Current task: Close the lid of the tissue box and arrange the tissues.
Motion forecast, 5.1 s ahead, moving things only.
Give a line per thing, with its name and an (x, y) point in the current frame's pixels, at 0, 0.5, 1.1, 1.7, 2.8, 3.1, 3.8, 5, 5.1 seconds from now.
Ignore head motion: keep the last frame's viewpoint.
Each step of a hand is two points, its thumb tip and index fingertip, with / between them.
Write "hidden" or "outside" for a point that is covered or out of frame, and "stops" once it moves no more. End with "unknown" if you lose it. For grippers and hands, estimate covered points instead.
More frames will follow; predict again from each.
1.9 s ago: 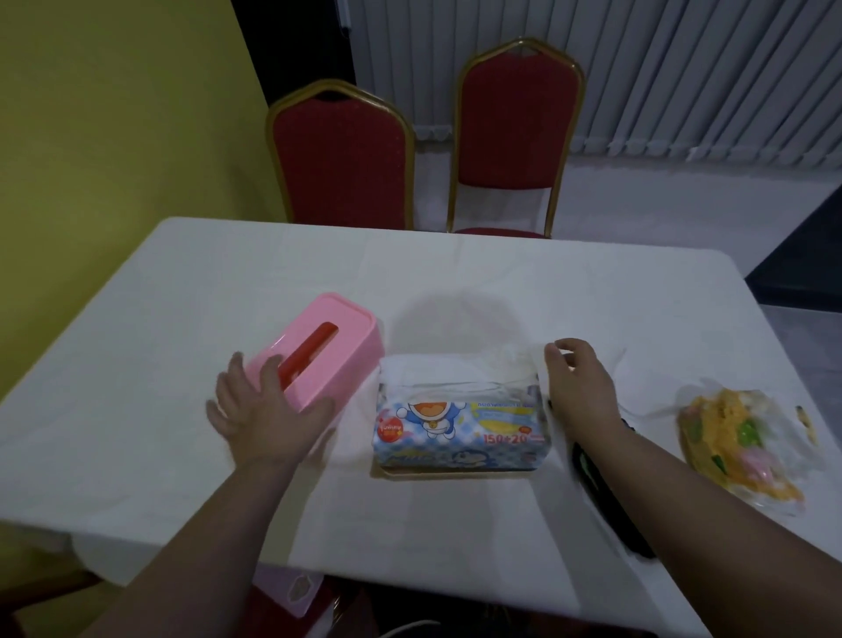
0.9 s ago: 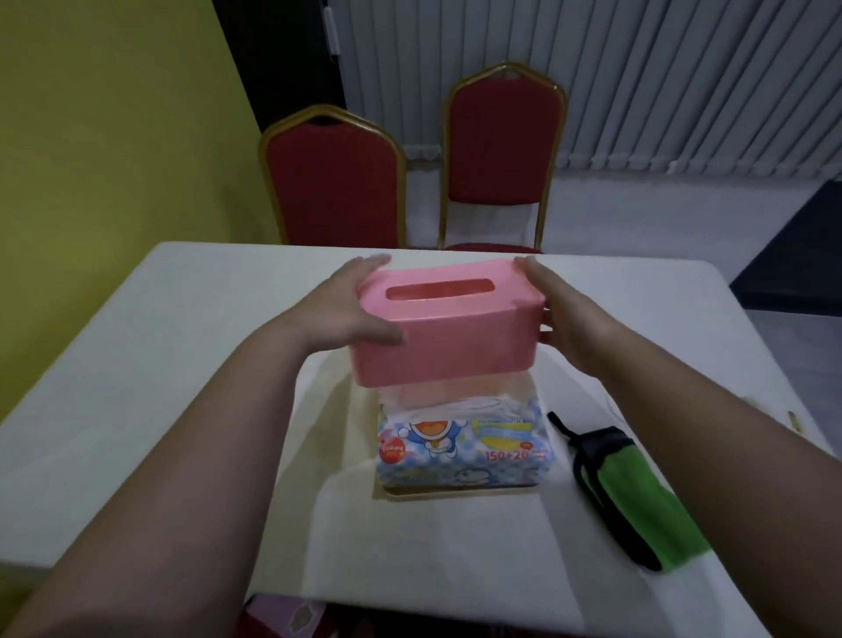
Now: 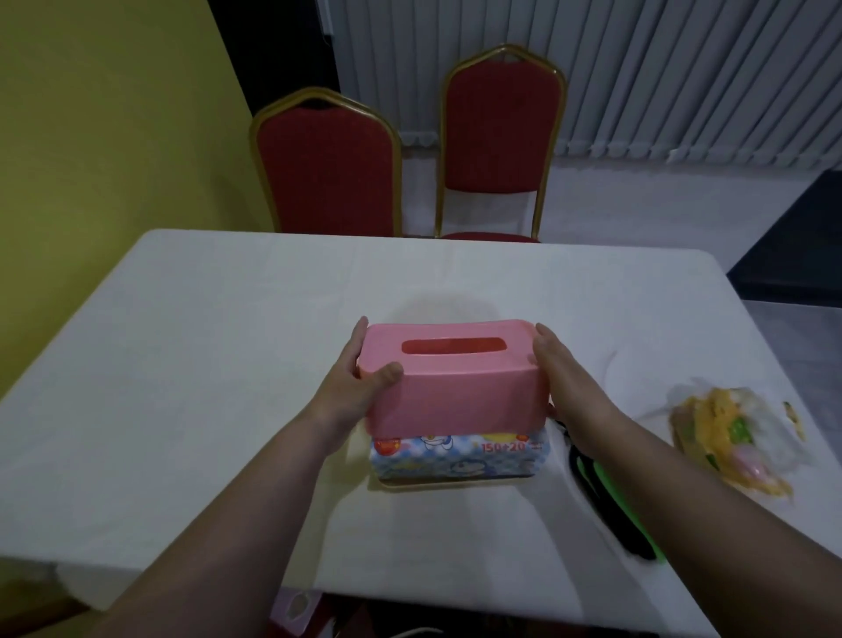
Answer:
pink tissue box lid: (455, 376) (458, 398) (458, 406) (461, 409) (461, 422) (465, 423) (463, 426) stops
blue pack of new tissues: (458, 454) (458, 454) (458, 454) (458, 454) (458, 454) (458, 454) (473, 412) (480, 418) (479, 415)
left hand: (410, 354)/(373, 317) (371, 369)/(397, 375) (383, 398)/(389, 397) (385, 402)/(390, 413) (388, 435)/(397, 424) (383, 406)/(397, 421) (384, 411)/(390, 433) (387, 398)/(395, 424) (388, 393)/(395, 423)
right hand: (537, 330)/(512, 337) (538, 373)/(532, 343) (532, 386)/(531, 355) (533, 398)/(533, 425) (536, 424)/(537, 436) (540, 413)/(529, 419) (538, 418)/(528, 434) (529, 398)/(527, 420) (528, 396)/(529, 422)

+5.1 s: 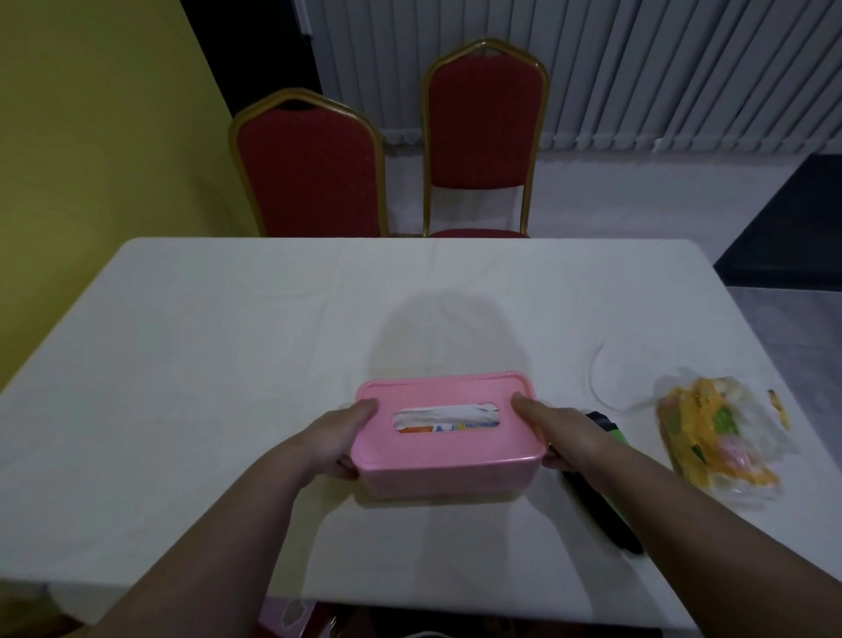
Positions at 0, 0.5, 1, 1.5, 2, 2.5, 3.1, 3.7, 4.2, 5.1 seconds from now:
left hand: (370, 397)/(379, 426) (363, 374)/(381, 422) (367, 504)/(386, 408) (383, 505)/(382, 408) (366, 422)/(379, 432) (377, 435)/(384, 425) (437, 419)/(434, 419) (435, 419)/(431, 423) (433, 433)/(433, 428) (427, 412)/(424, 418)
right hand: (511, 395)/(514, 421) (501, 408)/(501, 426) (517, 506)/(500, 408) (513, 496)/(502, 397) (514, 415)/(500, 419) (504, 426)/(495, 411) (474, 416)/(475, 416) (475, 428)/(479, 426) (471, 434)/(473, 418) (496, 438)/(483, 426)

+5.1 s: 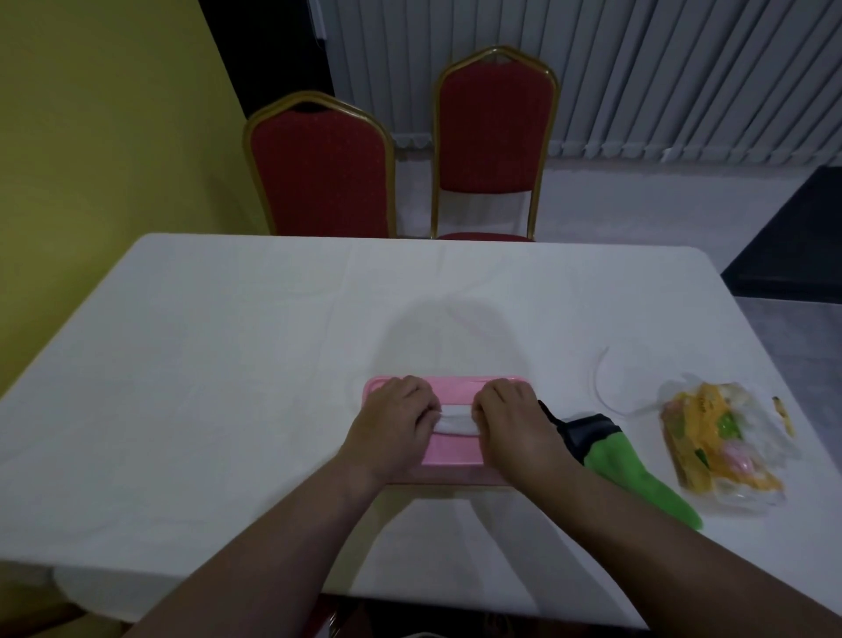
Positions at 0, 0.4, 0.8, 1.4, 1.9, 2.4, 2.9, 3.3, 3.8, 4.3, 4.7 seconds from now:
tan tissue box base: (450, 484) (450, 484) (450, 484) (450, 484) (450, 484) (450, 484) (450, 484) (453, 494) (457, 502) (457, 502) (459, 496)
left hand: (435, 410)/(431, 416) (435, 418)/(433, 422) (427, 406)/(429, 415) (426, 419)/(432, 417) (423, 411)/(441, 407) (417, 419)/(426, 407) (403, 414)/(412, 407) (413, 405)/(413, 404) (400, 428)/(412, 420) (405, 427)/(401, 416) (419, 465)/(387, 420)
right hand: (502, 438)/(489, 426) (493, 424)/(486, 426) (486, 414)/(481, 419) (482, 405)/(458, 395) (477, 406)/(472, 409) (481, 414)/(491, 411) (504, 409)/(498, 406) (500, 409)/(507, 407) (504, 407)/(506, 406) (508, 417)/(509, 410) (505, 421)/(510, 389)

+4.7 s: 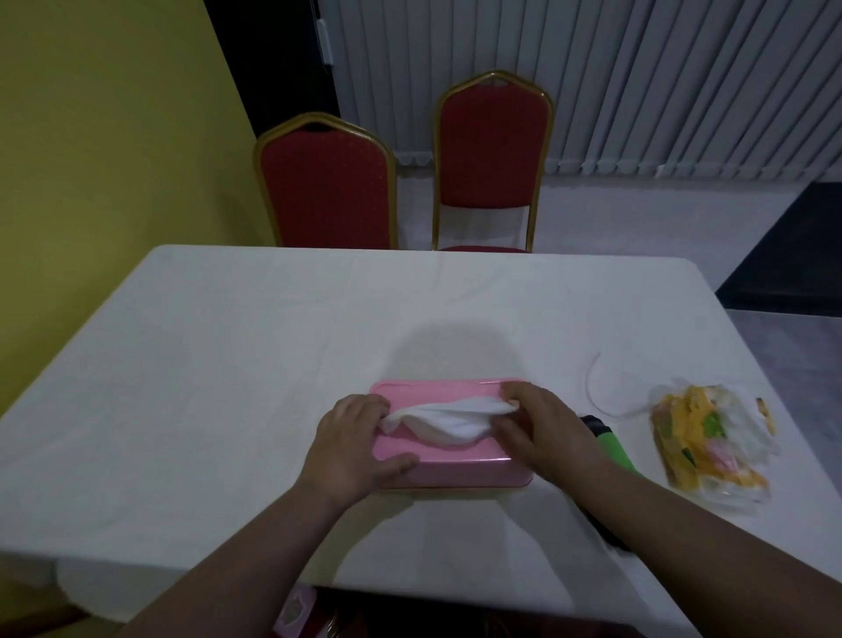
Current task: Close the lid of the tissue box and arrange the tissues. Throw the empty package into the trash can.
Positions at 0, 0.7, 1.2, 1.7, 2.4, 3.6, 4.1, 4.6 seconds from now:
pink tissue box lid: (450, 435) (444, 377) (441, 372) (421, 371) (421, 371) hidden hidden hidden
blue pack of new tissues: (449, 421) (443, 359) (439, 353) (419, 352) (419, 352) hidden hidden hidden
tan tissue box base: (453, 488) (442, 424) (441, 417) (445, 418) (449, 419) hidden hidden hidden
empty yellow tissue package: (712, 441) (712, 441) (712, 441) (712, 441) (719, 440) outside outside outside
thin clear plastic strip: (595, 387) (595, 387) (595, 387) (616, 396) (641, 406) outside outside hidden
left hand: (415, 457)/(385, 417) (408, 389)/(387, 352) (410, 382)/(389, 345) (543, 359)/(538, 316) (633, 413)/(628, 418) outside outside outside
right hand: (497, 418)/(502, 387) (481, 385)/(507, 343) (480, 377)/(509, 335) (649, 356)/(655, 338) (709, 446)/(722, 451) outside outside outside

